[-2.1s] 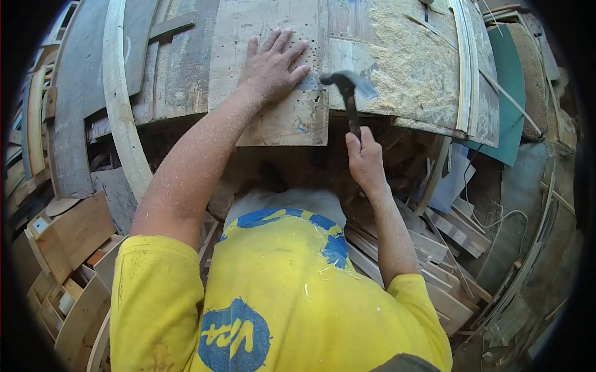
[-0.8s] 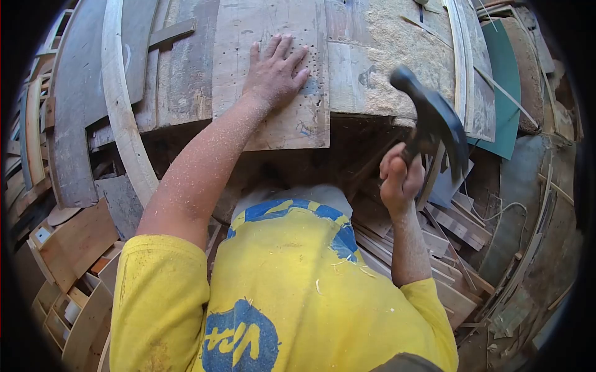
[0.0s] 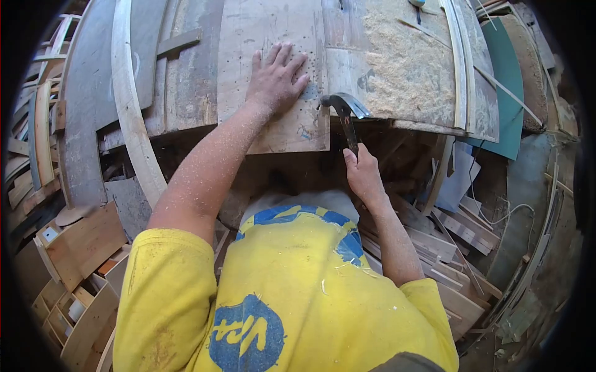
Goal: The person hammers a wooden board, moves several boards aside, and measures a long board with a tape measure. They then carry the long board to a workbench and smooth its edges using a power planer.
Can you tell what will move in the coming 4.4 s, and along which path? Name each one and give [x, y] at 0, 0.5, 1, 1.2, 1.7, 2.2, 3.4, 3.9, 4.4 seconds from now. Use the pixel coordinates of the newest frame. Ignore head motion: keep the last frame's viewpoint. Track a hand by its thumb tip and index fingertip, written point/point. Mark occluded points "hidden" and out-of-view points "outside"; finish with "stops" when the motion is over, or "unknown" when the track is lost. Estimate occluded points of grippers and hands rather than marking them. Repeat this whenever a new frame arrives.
claw hammer: [347, 123] [308, 89] [202, 52] [209, 56] stops
long pale wooden board with brown knot: [127, 102] [127, 102] [127, 102] [127, 102] [109, 106] [77, 101] [69, 40] [156, 49] [172, 42]
long thin wood strip: [459, 60] [459, 60] outside [457, 0] [463, 18] stops
left hand: [304, 76]/[302, 53] [316, 78]/[319, 76] [210, 43]/[196, 39] [162, 102]/[138, 101] [120, 188]/[142, 161] [39, 157]/[52, 115] unknown
right hand: [348, 150]/[354, 155] [349, 129]/[344, 118] [468, 87]/[473, 74] [479, 90]/[484, 78] [456, 108]/[464, 100] [429, 151]/[436, 143] [413, 188]/[413, 186] [406, 191]/[408, 189] [431, 132]/[430, 133]

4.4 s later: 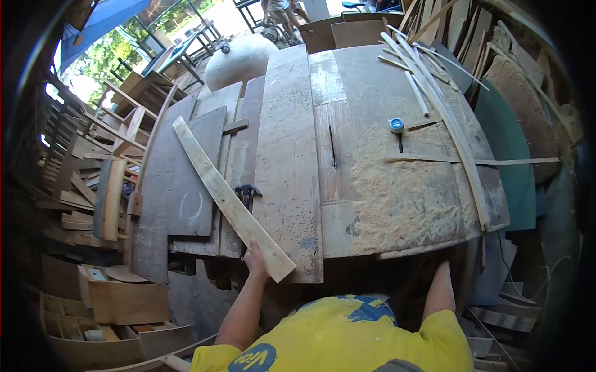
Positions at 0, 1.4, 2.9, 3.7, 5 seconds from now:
long pale wooden board with brown knot: [223, 195] [228, 202] [314, 264] [348, 291] [305, 301]
left hand: [252, 240]/[258, 238] [249, 240]/[261, 239] [305, 319]/[314, 314] unknown
right hand: [443, 243]/[443, 243] [405, 275]/[403, 279] [336, 354]/[343, 350] [337, 366]/[342, 366] [340, 348]/[347, 347]

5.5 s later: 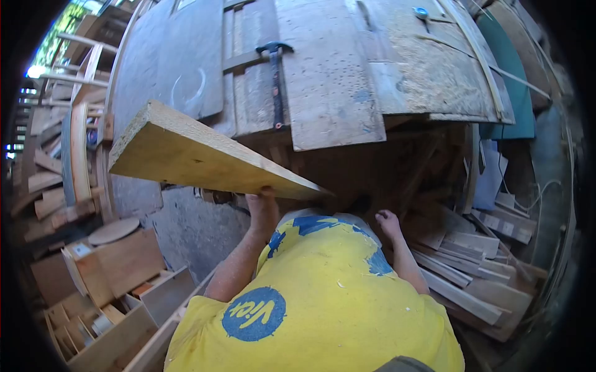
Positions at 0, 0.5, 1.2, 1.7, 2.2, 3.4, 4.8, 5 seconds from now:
long pale wooden board with brown knot: [228, 167] [242, 164] [226, 146] stops
long pale wooden board with two holes: [474, 169] [474, 169] [482, 154] [473, 166] [449, 235] [453, 224] [408, 182] [408, 173]
left hand: [265, 181]/[268, 177] [235, 160]/[238, 164] [290, 251]/[283, 254] [347, 211]/[335, 211] [438, 203]/[432, 200] [450, 204]/[456, 211] unknown
right hand: [377, 216]/[379, 213] [412, 219]/[412, 220] [477, 185]/[478, 185] [470, 191]/[467, 197] [418, 304]/[413, 311] [423, 295]/[431, 283] [413, 258]/[413, 248] [412, 249]/[412, 240]

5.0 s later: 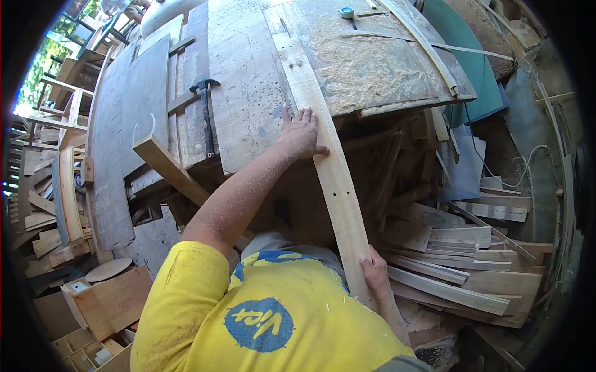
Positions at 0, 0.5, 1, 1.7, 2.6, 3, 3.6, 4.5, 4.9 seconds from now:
long pale wooden board with two holes: [335, 177] [326, 151] [325, 138] [321, 130] [316, 116] [309, 93] [301, 70] [311, 60] [300, 60]
left hand: [326, 152]/[311, 112] [316, 121]/[302, 85] [318, 149]/[306, 107] [309, 119]/[298, 80] [319, 153]/[302, 112] [312, 129]/[295, 90] [301, 104]/[287, 70] [333, 173]/[324, 130] [323, 154]/[314, 121]
right hand: [363, 257]/[363, 247] [354, 224]/[355, 215] [347, 196]/[349, 189] [350, 207]/[356, 183] [347, 196]/[352, 175] [340, 168]/[344, 150] [343, 167]/[346, 147] [333, 128]/[335, 115] [339, 153]/[336, 123]

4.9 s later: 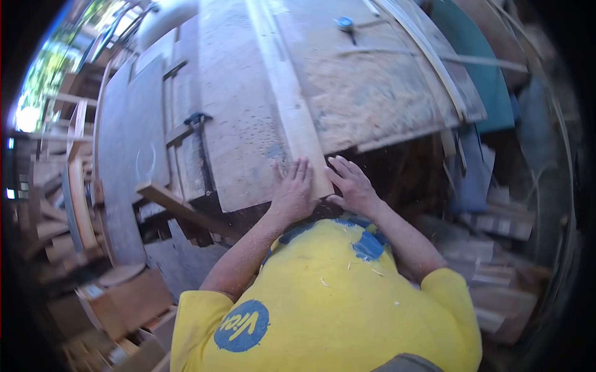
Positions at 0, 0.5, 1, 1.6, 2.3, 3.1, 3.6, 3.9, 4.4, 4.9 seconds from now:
long pale wooden board with two holes: [289, 98] [281, 69] [279, 60] [277, 52] [279, 47] [262, 19] outside outside [226, 59] [142, 197]
left hand: [314, 198]/[305, 164] [306, 169]/[295, 135] [298, 137]/[285, 107] [283, 119]/[278, 93] [270, 82]/[268, 62] [258, 40]/[258, 26] [246, 1]/outside outside [171, 177]/[153, 147] [133, 251]/[119, 239]
right hand: [329, 199]/[327, 169] [321, 166]/[315, 137] [312, 133]/[306, 107] [306, 115]/[302, 90] [336, 95]/[337, 81] [336, 94]/[336, 77] [336, 93]/[338, 75] [335, 89]/[335, 74] [179, 54]/[173, 71] [131, 189]/[135, 170]

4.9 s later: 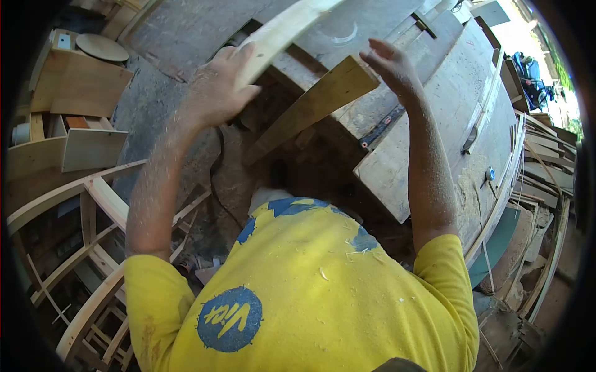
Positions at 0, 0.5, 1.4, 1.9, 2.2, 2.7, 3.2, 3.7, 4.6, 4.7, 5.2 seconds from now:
long pale wooden board with brown knot: [303, 113] [322, 136] [396, 294] [407, 254] [368, 271] [361, 253] [367, 231] [378, 221] [395, 205] [399, 205] [407, 194]
long pale wooden board with two holes: [279, 33] outside stops
left hand: [249, 85]/[248, 44] [287, 154]/[285, 120] [462, 361]/[485, 315] [471, 274]/[467, 267] [417, 280]/[419, 269] [393, 266]/[414, 238] [405, 236]/[428, 209] [416, 222]/[438, 193] unknown
right hand: [359, 51]/[368, 40] [359, 133]/[360, 120] [361, 281]/[375, 263] [359, 321]/[358, 315] [333, 334]/[335, 327] [332, 322]/[333, 317] [339, 303]/[340, 297] [352, 294]/[353, 288] [387, 260]/[385, 256] [390, 256]/[387, 253] [405, 244]/[403, 239]

